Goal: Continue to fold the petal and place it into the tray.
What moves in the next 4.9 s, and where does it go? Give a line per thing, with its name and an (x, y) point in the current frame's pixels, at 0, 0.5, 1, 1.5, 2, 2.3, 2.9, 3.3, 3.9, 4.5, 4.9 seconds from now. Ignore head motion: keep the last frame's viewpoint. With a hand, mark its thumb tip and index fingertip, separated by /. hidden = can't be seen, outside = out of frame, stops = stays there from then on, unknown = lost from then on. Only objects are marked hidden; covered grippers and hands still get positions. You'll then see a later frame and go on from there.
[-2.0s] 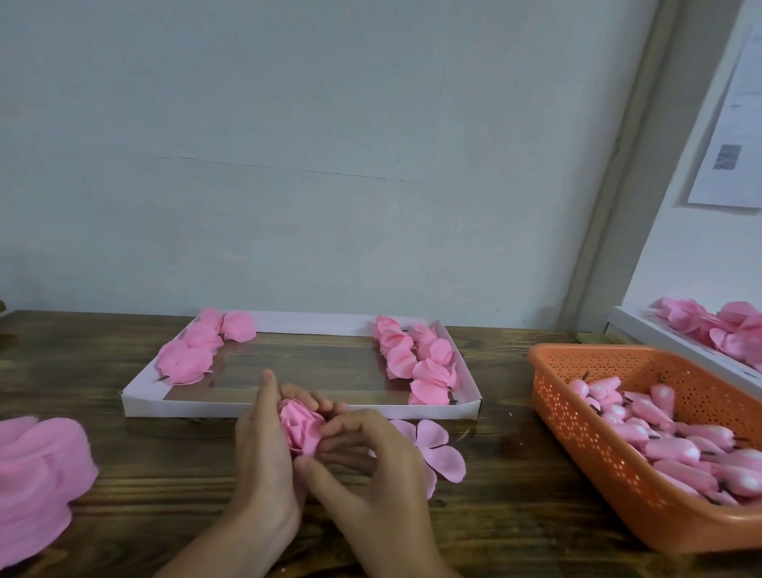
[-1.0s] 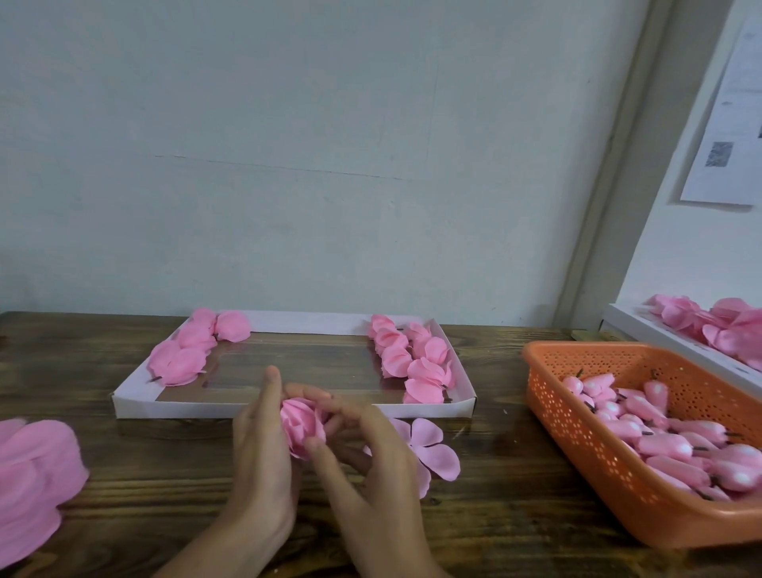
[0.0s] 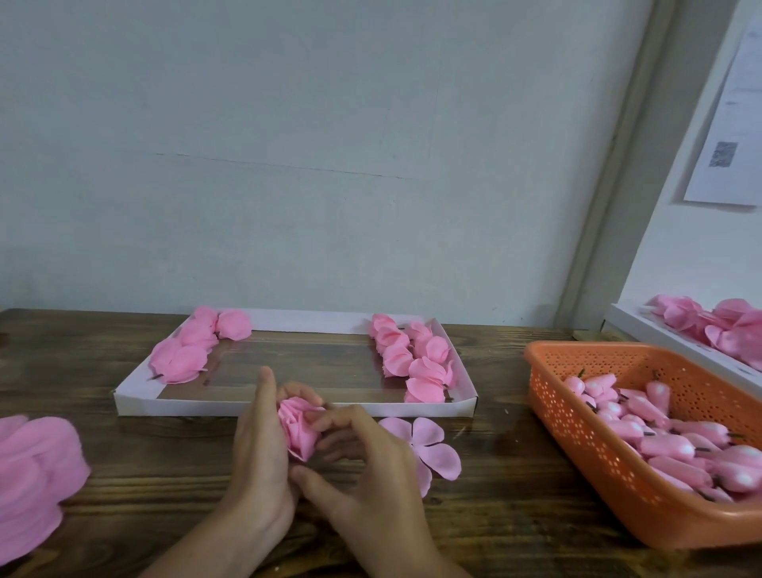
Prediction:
pink foam rose: (299, 425) (309, 418) (318, 405) (316, 408) (315, 405) (318, 406) (315, 417) (327, 408) (340, 402) (289, 401) (297, 414)
left hand: (267, 361)/(317, 407) (303, 374)/(337, 392) (326, 424)/(347, 377) (322, 407)/(340, 379) (332, 410)/(341, 383) (337, 422)/(345, 385) (327, 381)/(328, 373) (328, 380)/(346, 356) (340, 389)/(363, 359) (357, 399)/(353, 396) (333, 424)/(332, 429)
right hand: (299, 474)/(311, 436) (313, 441)/(326, 442) (322, 427)/(331, 430) (321, 420)/(331, 437) (339, 429)/(321, 420) (329, 436)/(342, 427) (307, 456)/(327, 426) (328, 434)/(350, 422) (338, 424)/(348, 406) (309, 452)/(318, 398) (333, 452)/(304, 395)

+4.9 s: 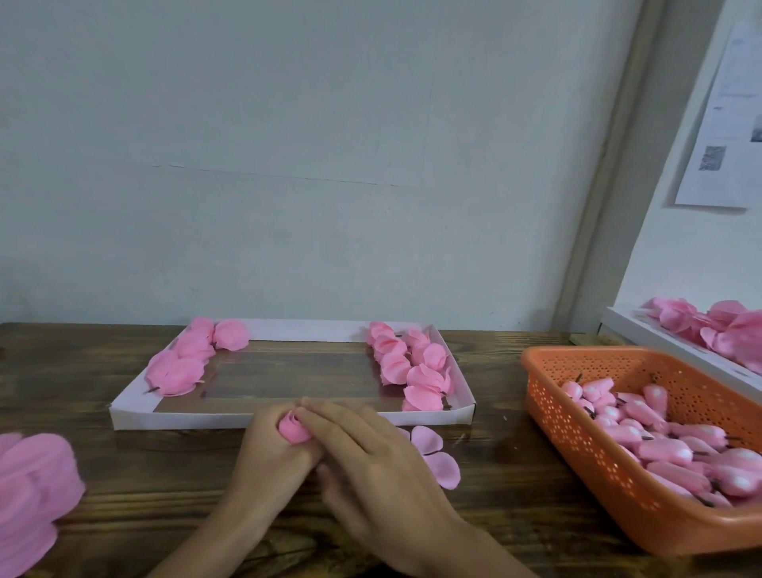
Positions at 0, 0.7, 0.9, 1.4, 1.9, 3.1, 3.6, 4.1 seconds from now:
pink foam rose: (294, 427) (306, 437) (301, 428) (296, 426) (306, 435) (375, 387) stops
pink five-petal foam sheet: (432, 456) (432, 456) (432, 456) (432, 456) (432, 456) (393, 472) (359, 478) (344, 459)
left hand: (331, 435)/(329, 440) (358, 413)/(360, 407) (352, 418)/(337, 454) (340, 404)/(329, 448) (325, 387)/(340, 441) (385, 481)/(375, 483) (365, 473)/(350, 430) (354, 460)/(338, 419)
right hand: (331, 464)/(301, 407) (305, 470)/(310, 441) (300, 462)/(315, 464) (301, 446)/(295, 442) (304, 457)/(295, 436) (383, 365)/(394, 332) (623, 449)/(600, 440) (634, 433)/(606, 411)

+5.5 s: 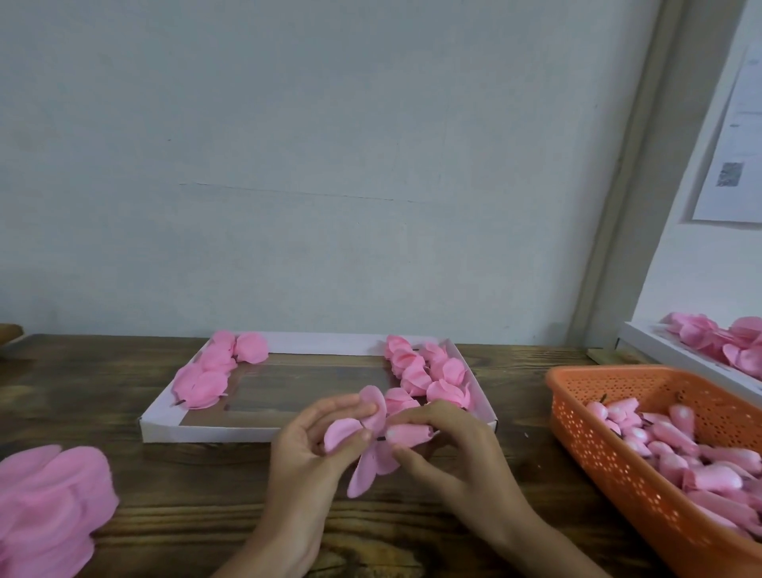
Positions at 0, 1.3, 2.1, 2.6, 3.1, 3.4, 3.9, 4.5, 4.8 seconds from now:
pink five-petal foam sheet: (367, 441) (369, 444) (385, 466) (392, 459) (382, 463) (381, 471) (397, 473) (387, 468) (388, 451)
pink foam bud: (408, 435) (408, 442) (408, 433) (404, 425) (396, 432) (388, 447) (397, 442) (386, 432) (400, 419)
left hand: (375, 437)/(364, 402) (375, 439)/(367, 409) (398, 444)/(392, 405) (399, 456)/(384, 407) (368, 438)/(369, 425) (374, 440)/(379, 430) (409, 446)/(406, 432) (386, 431)/(389, 414) (378, 451)/(375, 421)
right hand: (399, 448)/(395, 424) (396, 455)/(389, 431) (389, 454)/(408, 429) (391, 443)/(406, 418) (390, 446)/(397, 424) (378, 456)/(385, 433) (383, 457)/(398, 440) (382, 446)/(386, 412) (394, 434)/(396, 412)

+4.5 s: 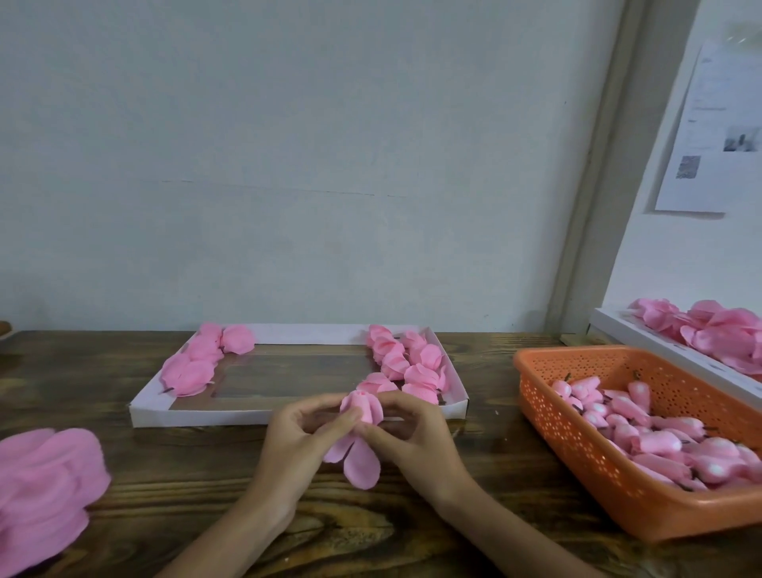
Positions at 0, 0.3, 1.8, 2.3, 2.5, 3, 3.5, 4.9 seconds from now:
pink five-petal foam sheet: (360, 440) (363, 427) (367, 429) (360, 437) (366, 435) (363, 432) (372, 424) (377, 418)
pink foam bud: (361, 409) (375, 398) (380, 406) (366, 422) (371, 414) (366, 411) (380, 407) hidden
left hand: (359, 407)/(363, 393) (355, 428)/(352, 401) (353, 419)/(353, 405) (351, 407)/(359, 408) (369, 415)/(372, 406) (362, 410)/(368, 401) (355, 416)/(368, 402) (363, 426)/(363, 418)
right hand: (358, 422)/(361, 392) (369, 411)/(371, 391) (367, 421)/(368, 395) (350, 437)/(355, 412) (355, 430)/(365, 411) (355, 430)/(362, 407) (363, 421)/(369, 397) (361, 427)/(365, 408)

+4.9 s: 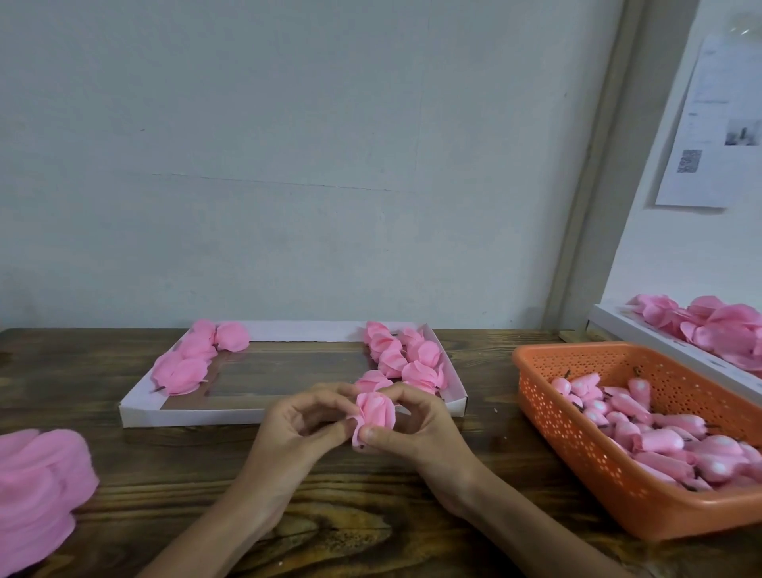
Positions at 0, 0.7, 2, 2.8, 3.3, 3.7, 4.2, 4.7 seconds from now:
pink five-petal foam sheet: (373, 417) (357, 410) (353, 415) (360, 418) (346, 413) (350, 417) stops
left hand: (358, 426)/(359, 418) (356, 407)/(355, 376) (360, 421)/(357, 377) (373, 440)/(369, 391) (355, 418)/(362, 393) (354, 412)/(366, 399) (351, 404)/(367, 395) (342, 398)/(358, 393)
right hand: (356, 427)/(361, 407) (363, 417)/(368, 414) (361, 421)/(354, 404) (356, 426)/(365, 415) (359, 426)/(361, 390) (353, 426)/(367, 406) (353, 433)/(363, 413) (344, 431)/(358, 414)

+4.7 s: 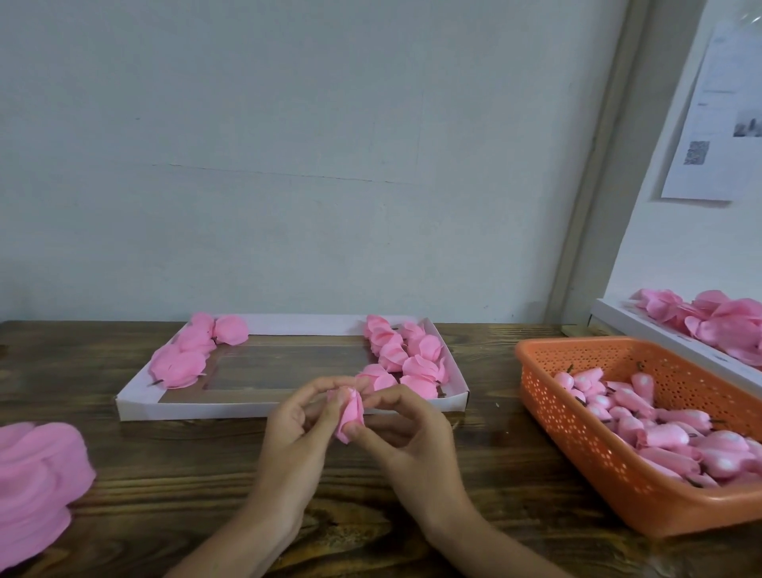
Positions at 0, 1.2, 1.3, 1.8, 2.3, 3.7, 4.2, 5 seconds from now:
pink five-petal foam sheet: (350, 414) (317, 417) (310, 412) (308, 414) (309, 422) (308, 415) (316, 422) (365, 402)
left hand: (343, 392)/(359, 387) (354, 390)/(372, 408) (355, 392)/(368, 418) (354, 404)/(346, 419) (344, 415)/(328, 444) (358, 389)/(354, 440) (351, 382)/(373, 420) (152, 383)/(141, 377)
right hand: (345, 426)/(359, 408) (321, 444)/(314, 408) (324, 436)/(309, 412) (352, 431)/(325, 391) (336, 455)/(306, 416) (323, 435)/(309, 439) (322, 445)/(323, 427) (356, 417)/(353, 403)

